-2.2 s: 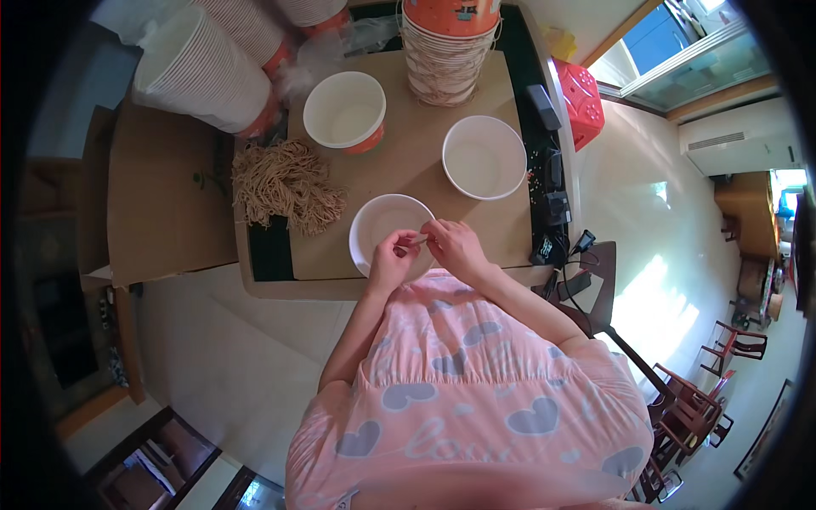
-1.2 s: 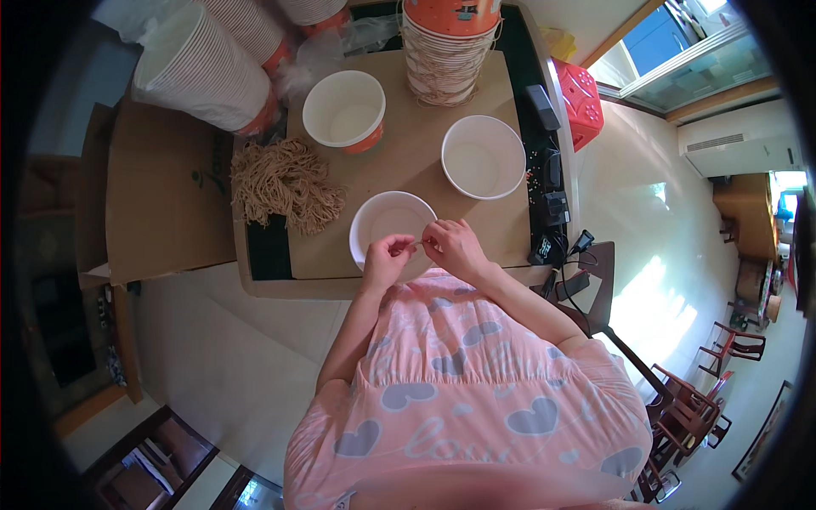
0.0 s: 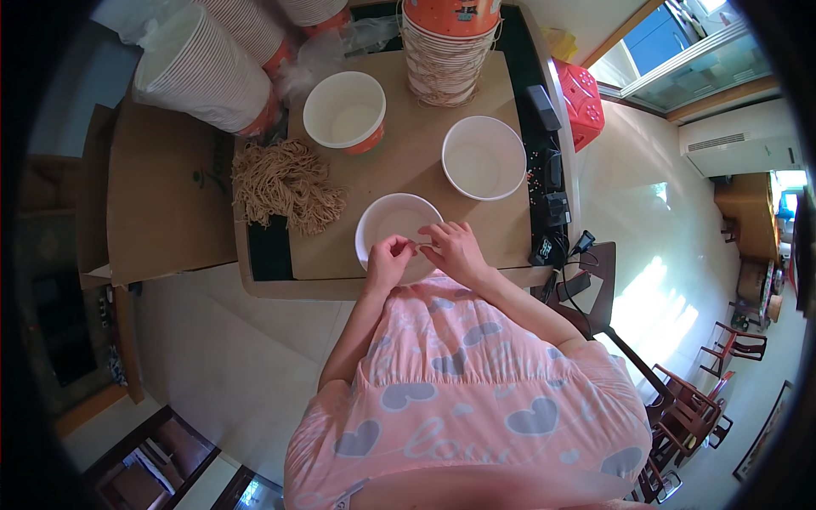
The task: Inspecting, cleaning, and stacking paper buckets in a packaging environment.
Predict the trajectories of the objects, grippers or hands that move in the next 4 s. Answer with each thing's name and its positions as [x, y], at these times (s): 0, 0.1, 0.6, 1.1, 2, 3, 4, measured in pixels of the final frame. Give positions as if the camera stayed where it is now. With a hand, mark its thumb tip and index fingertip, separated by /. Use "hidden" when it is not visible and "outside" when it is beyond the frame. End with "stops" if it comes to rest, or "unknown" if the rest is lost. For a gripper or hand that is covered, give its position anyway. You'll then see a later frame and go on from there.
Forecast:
orange and white paper bucket: [399, 232] [400, 232] [398, 230] [399, 232] [385, 234] [398, 254] [390, 190]
piece of tan twine: [420, 245] [419, 245] [420, 241] [418, 245] [421, 255] [414, 261] [368, 231]
left hand: [411, 243]/[413, 245] [409, 243]/[412, 244] [421, 243]/[420, 240] [410, 247]/[410, 245] [417, 258]/[416, 259] [402, 261]/[404, 261] [350, 254]/[358, 247]
right hand: [425, 248]/[424, 240] [428, 244]/[428, 236] [429, 245]/[431, 244] [427, 247]/[429, 242] [430, 257]/[430, 251] [428, 231]/[420, 216] [402, 283]/[401, 282]

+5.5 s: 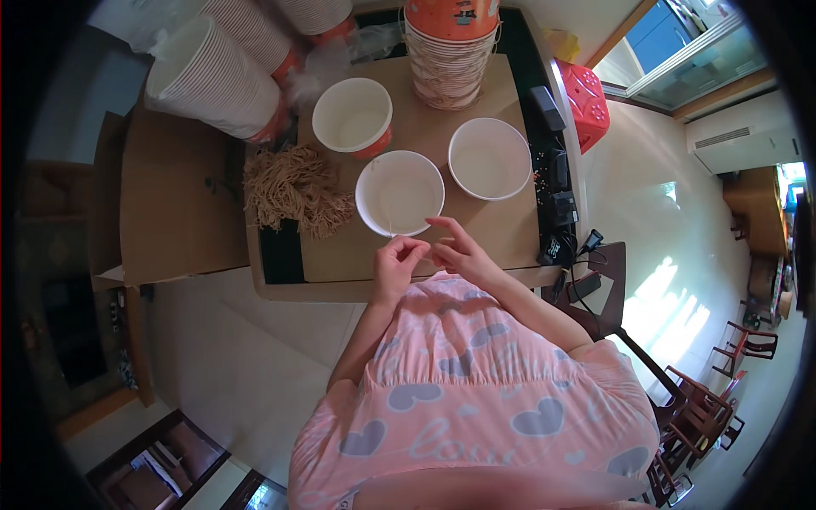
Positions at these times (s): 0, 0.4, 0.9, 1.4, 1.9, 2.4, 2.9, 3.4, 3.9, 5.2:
orange and white paper bucket: [400, 194] [400, 194] [400, 194] [400, 194] [400, 194] [400, 194] [398, 201] [401, 219] [404, 212] [397, 211]
piece of tan twine: [391, 229] [398, 234] [404, 231] [405, 231] [404, 231] [405, 231] [416, 221] [404, 231] [408, 230] [426, 222]
left hand: [425, 249]/[426, 246] [416, 241]/[414, 263] [421, 243]/[419, 259] [423, 248]/[423, 257] [423, 244]/[422, 259] [425, 251]/[425, 255] [406, 221]/[405, 213] [397, 234]/[396, 222] [403, 228]/[403, 218] [419, 228]/[421, 216]
right hand: [438, 250]/[426, 220] [440, 254]/[428, 226] [433, 252]/[435, 251] [431, 253]/[433, 253] [432, 250]/[435, 252] [432, 251]/[435, 253] [430, 219]/[434, 220] [417, 225]/[422, 224] [422, 239]/[424, 235] [428, 225]/[434, 219]

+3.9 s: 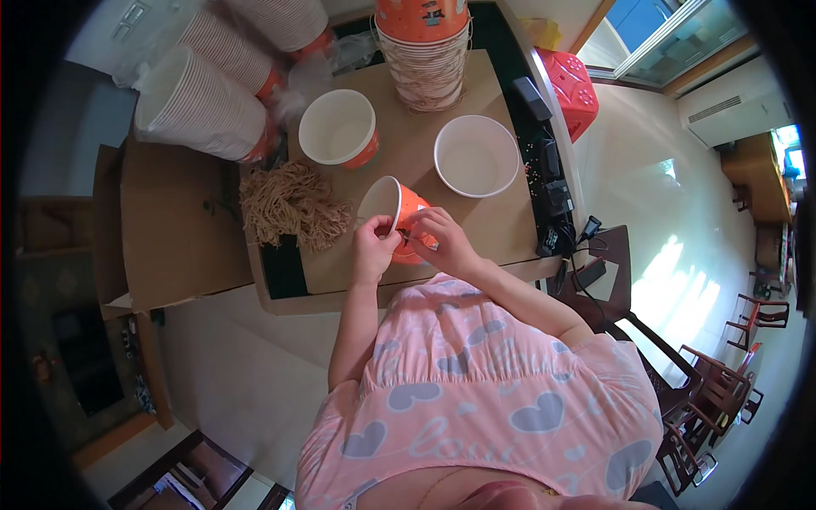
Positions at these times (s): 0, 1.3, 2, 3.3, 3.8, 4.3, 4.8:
orange and white paper bucket: [396, 217] [390, 216] [406, 225] [412, 255] [401, 245] [401, 244] [398, 239]
piece of tan twine: [403, 233] [420, 225] [388, 258] [412, 247] [391, 258] stops
left hand: [399, 232]/[398, 222] [414, 231]/[415, 219] [434, 233]/[435, 232] [380, 256]/[379, 249] [446, 261]/[443, 255] [444, 256]/[441, 246] [431, 253]/[424, 251]
right hand: [416, 242]/[418, 237] [422, 227]/[427, 221] [445, 252]/[444, 242] [446, 227]/[443, 227] [449, 241]/[446, 239] [441, 241]/[439, 239] [442, 248]/[443, 249]

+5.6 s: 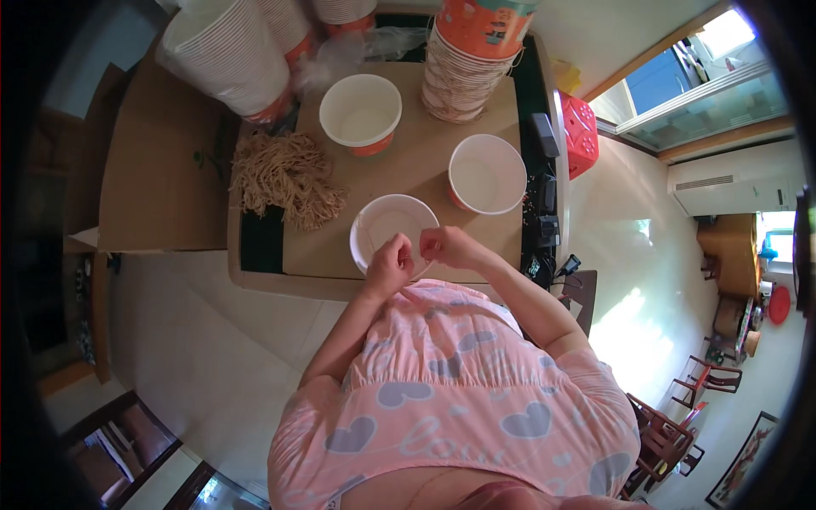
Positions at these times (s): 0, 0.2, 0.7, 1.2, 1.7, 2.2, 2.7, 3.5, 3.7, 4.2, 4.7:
piece of tan twine: [375, 245] [376, 243] [375, 243] [376, 245] [413, 244] [414, 243] [421, 242] stops
left hand: [407, 255]/[405, 250] [408, 262]/[409, 263] [418, 262]/[421, 258] [419, 264]/[419, 256] [412, 252]/[411, 250] [412, 246]/[411, 240] [423, 246]/[420, 243] [420, 243]/[421, 241] unknown
right hand: [426, 256]/[426, 252] [426, 253]/[427, 248] [424, 250]/[422, 246] [424, 249]/[423, 244] [425, 244]/[422, 241] [421, 250]/[420, 244] [428, 242]/[429, 240] [430, 239]/[429, 234] [430, 239]/[429, 234] [435, 235]/[431, 232] [431, 241]/[428, 239]

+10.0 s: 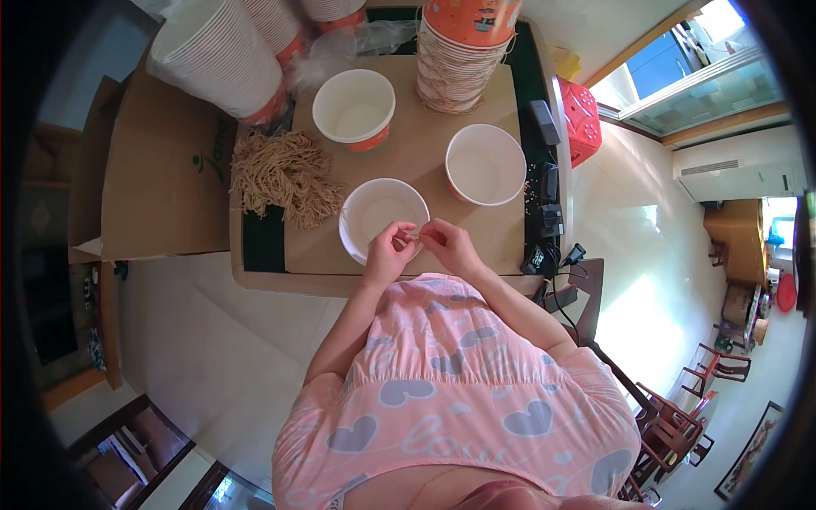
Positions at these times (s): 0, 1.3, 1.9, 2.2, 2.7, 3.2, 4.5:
piece of tan twine: [416, 236] [410, 239] [400, 244] stops
left hand: [413, 238]/[411, 227] [404, 246]/[406, 242] [393, 245]/[391, 237] [394, 242]/[396, 244] stops
right hand: [423, 238]/[424, 236] [418, 246]/[415, 234] [406, 249]/[409, 241] [408, 250]/[413, 243] [409, 249]/[412, 244] stops

